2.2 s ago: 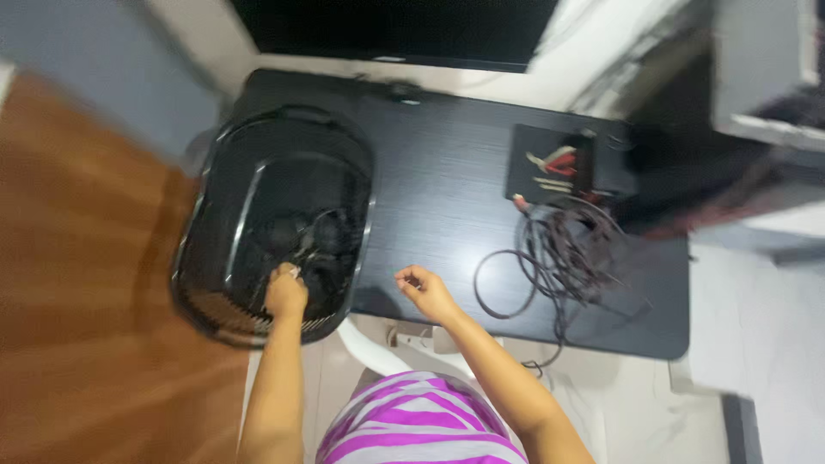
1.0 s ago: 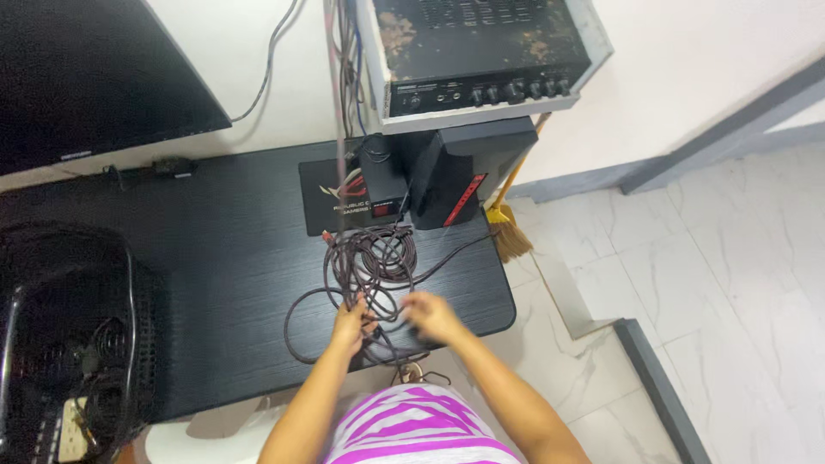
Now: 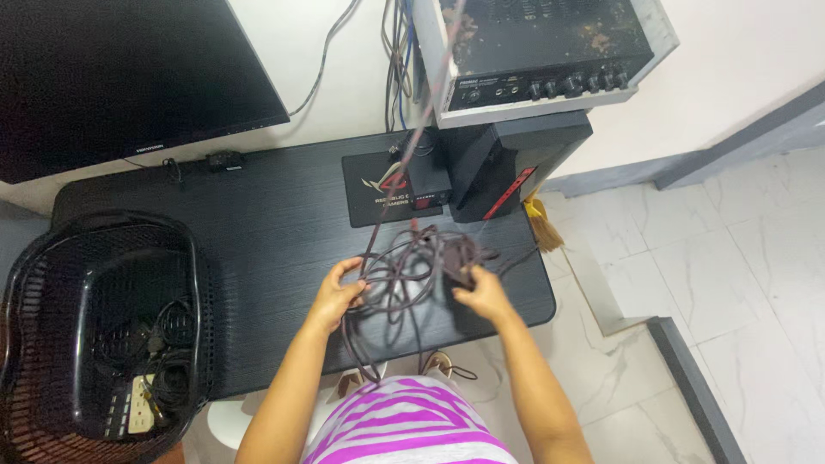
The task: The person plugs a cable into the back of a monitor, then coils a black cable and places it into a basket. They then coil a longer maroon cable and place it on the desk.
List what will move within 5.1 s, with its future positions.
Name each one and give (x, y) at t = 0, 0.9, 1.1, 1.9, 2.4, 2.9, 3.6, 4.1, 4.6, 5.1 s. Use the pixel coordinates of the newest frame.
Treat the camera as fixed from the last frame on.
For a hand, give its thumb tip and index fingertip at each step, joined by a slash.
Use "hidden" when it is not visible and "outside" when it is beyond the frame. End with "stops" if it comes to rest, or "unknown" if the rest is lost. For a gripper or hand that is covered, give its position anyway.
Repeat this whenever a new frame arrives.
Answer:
long maroon braided cable: (419, 268) (503, 282) (487, 286) (373, 282) (328, 288) (315, 301) (391, 305) (411, 282) (397, 291) (402, 298)
left hand: (363, 282)/(359, 262) (417, 322)/(421, 304) (416, 318)/(418, 300) (384, 299)/(377, 278) (288, 269)/(304, 272) (273, 272)/(294, 271) (294, 258)/(296, 242) (231, 220)/(234, 210) (248, 228)/(243, 220) (279, 272)/(263, 252)
right hand: (455, 292)/(461, 274) (544, 286)/(540, 289) (529, 291)/(526, 293) (368, 323)/(369, 294) (430, 323)/(432, 306) (432, 333)/(427, 301) (463, 290)/(461, 256) (555, 253)/(571, 237) (509, 261)/(525, 238) (484, 283)/(491, 264)

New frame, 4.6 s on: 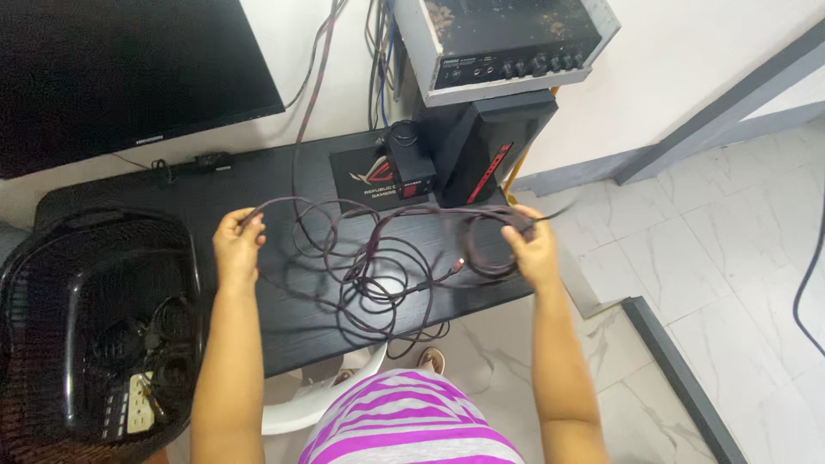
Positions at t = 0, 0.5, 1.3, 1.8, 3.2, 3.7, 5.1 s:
long maroon braided cable: (410, 255) (415, 266) (379, 263) (342, 237) (339, 219) (332, 217) (288, 217)
left hand: (260, 219)/(255, 212) (293, 255)/(277, 238) (376, 294)/(361, 278) (319, 228)/(316, 214) (231, 199)/(244, 203) (258, 204)/(291, 203) (157, 199)/(219, 200)
right hand: (505, 231)/(516, 210) (483, 254)/(488, 239) (395, 281)/(404, 254) (385, 231)/(380, 208) (518, 137)/(510, 152) (352, 208)/(350, 208) (415, 243)/(419, 237)

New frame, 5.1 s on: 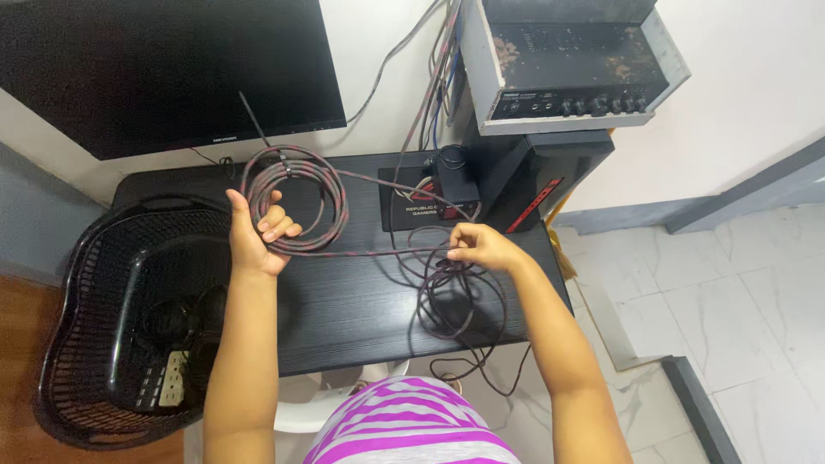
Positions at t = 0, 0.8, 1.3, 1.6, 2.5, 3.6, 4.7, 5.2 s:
long maroon braided cable: (335, 219) (361, 229) (357, 224) (365, 233) (376, 249) (405, 282) (398, 275) (396, 281)
left hand: (224, 192)/(276, 197) (274, 202)/(317, 215) (258, 205)/(306, 206) (267, 204)/(314, 211) (303, 216)/(333, 232) (355, 245)/(377, 270) (346, 229)/(376, 252) (396, 241)/(395, 259)
right hand: (451, 257)/(456, 251) (463, 220)/(461, 206) (479, 202)/(476, 175) (494, 218)/(485, 191) (491, 201)/(484, 183) (480, 203)/(480, 170) (490, 208)/(479, 189) (415, 267)/(431, 213)

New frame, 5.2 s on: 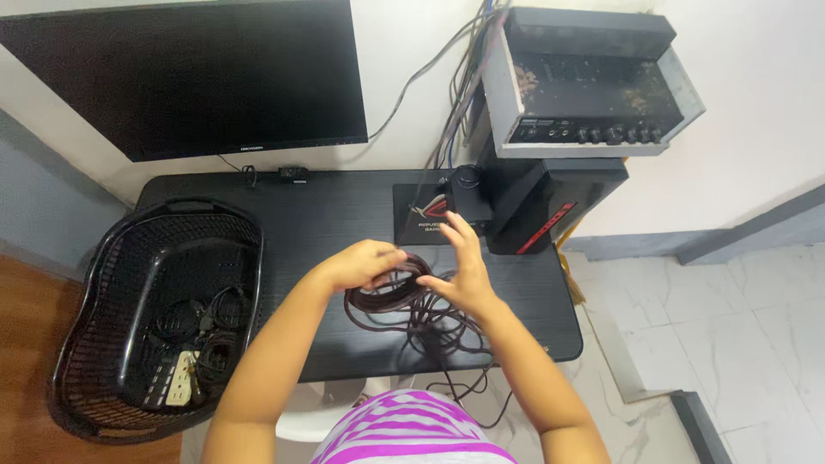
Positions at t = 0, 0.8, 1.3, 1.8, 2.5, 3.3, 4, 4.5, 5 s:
long maroon braided cable: (402, 294) (411, 264) (390, 245) (349, 237) (332, 228) (371, 259) (432, 327) (453, 330) (446, 310)
left hand: (404, 254)/(402, 271) (391, 257)/(398, 245) (353, 226)/(354, 238) (286, 214)/(298, 221) (249, 225)/(261, 232) (304, 229)/(314, 240) (439, 311)/(446, 312) (462, 297)/(466, 303) (435, 277)/(444, 276)
right hand: (422, 281)/(441, 228) (420, 241)/(422, 231) (410, 317)/(411, 287) (462, 299)/(463, 300) (601, 232)/(588, 240) (607, 206)/(604, 185) (439, 183)/(434, 191) (381, 228)/(385, 225) (467, 248)/(465, 234)

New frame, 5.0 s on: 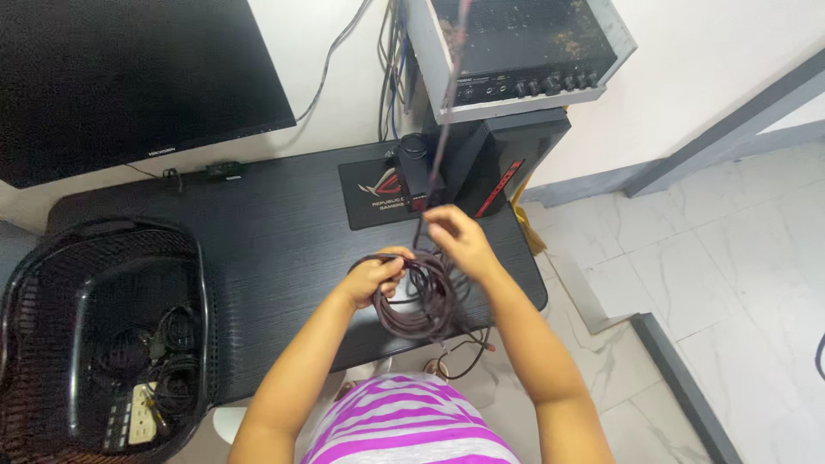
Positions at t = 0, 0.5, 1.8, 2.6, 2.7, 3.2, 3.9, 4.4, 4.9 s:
long maroon braided cable: (415, 294) (420, 297) (450, 262) (430, 234) (429, 232) (405, 235) (365, 225) stops
left hand: (399, 262)/(408, 259) (406, 269)/(417, 267) (401, 242)/(404, 229) (406, 236)/(386, 204) (402, 239)/(383, 215) (384, 224)/(384, 221) (329, 216)/(330, 225) stops
right hand: (428, 228)/(424, 214) (431, 281)/(429, 271) (474, 251)/(460, 224) (448, 214)/(453, 199) (448, 211)/(454, 198) (432, 220)/(429, 197) (431, 279)/(432, 269) (436, 273)/(441, 272) (424, 279)/(429, 272)

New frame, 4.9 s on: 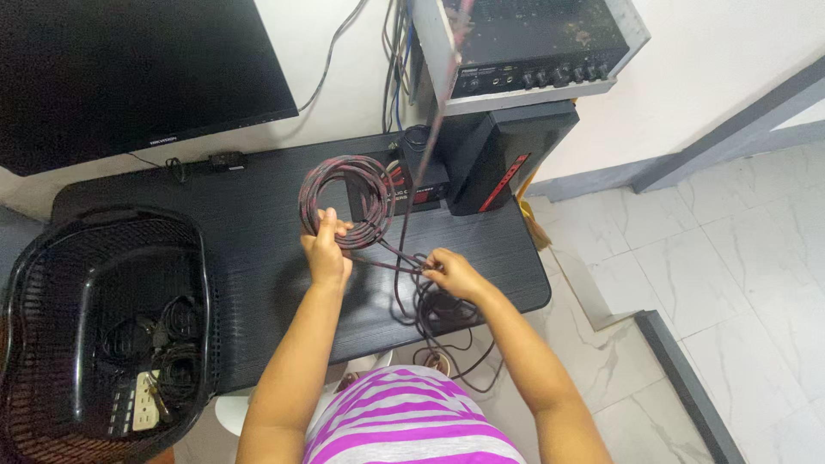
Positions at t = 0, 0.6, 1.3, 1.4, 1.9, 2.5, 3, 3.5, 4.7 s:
long maroon braided cable: (361, 219) (331, 208) (322, 201) (326, 199) (335, 203) (316, 214) (334, 227) (310, 226) (337, 249)
left hand: (330, 212)/(327, 218) (296, 199)/(293, 207) (283, 197)/(285, 205) (288, 195)/(291, 207) (302, 203)/(301, 211) (275, 211)/(276, 220) (300, 220)/(292, 224) (259, 219)/(260, 233) (289, 241)/(288, 229)
right hand: (426, 275)/(432, 268) (451, 285)/(446, 290) (452, 260)/(458, 257) (416, 284)/(421, 275) (402, 267)/(406, 264) (445, 277)/(442, 271) (469, 221)/(470, 208) (536, 219)/(533, 212) (482, 225)/(489, 220)

